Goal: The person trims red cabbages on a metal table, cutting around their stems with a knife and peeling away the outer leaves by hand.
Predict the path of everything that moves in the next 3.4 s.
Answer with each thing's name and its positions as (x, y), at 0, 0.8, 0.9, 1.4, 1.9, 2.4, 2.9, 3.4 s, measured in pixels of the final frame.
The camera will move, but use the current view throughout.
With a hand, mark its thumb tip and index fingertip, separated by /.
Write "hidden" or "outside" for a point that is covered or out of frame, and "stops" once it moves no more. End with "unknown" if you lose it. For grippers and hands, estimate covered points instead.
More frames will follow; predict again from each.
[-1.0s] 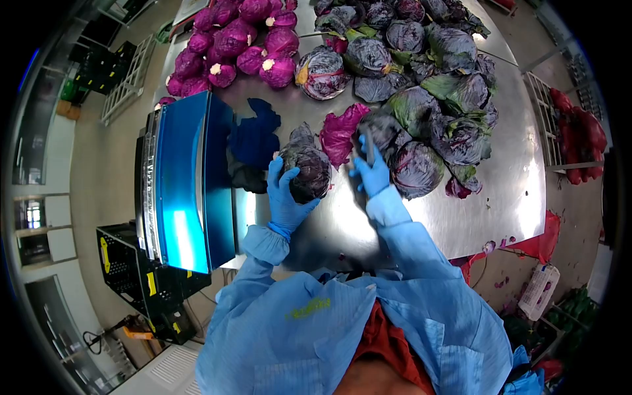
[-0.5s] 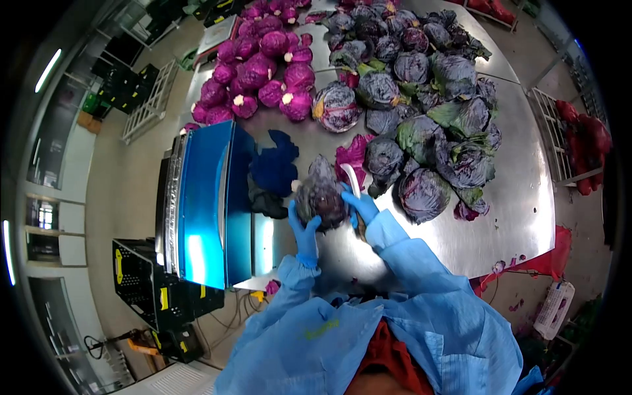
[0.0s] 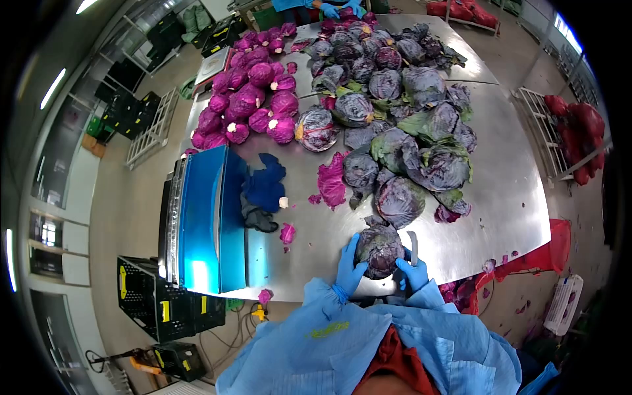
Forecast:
dark red cabbage: (379, 249) (403, 266) (406, 264) (420, 259) (425, 262) (426, 260) (404, 260) (407, 260)
curved knife: (414, 251) (398, 237) (405, 233) (448, 239) (482, 226) (449, 261) (440, 254) (477, 246)
dark green-purple outer cabbage leaf: hidden (385, 243) (389, 240) (420, 239) (459, 230) (469, 239) stops
gray-purple outer cabbage leaf: hidden hidden hidden hidden hidden (419, 253) (412, 261) (452, 260)
left hand: (366, 264)/(355, 236) (385, 249)/(387, 236) (393, 247)/(391, 228) (428, 278)/(418, 246) (417, 282)/(425, 249) (419, 281)/(429, 262) (417, 285)/(398, 246) (412, 282)/(404, 245)
right hand: (395, 262)/(399, 249) (397, 257)/(397, 221) (404, 248)/(407, 224) (439, 249)/(438, 243) (469, 229)/(465, 232) (436, 275)/(460, 241) (427, 258)/(426, 246) (460, 253)/(456, 261)

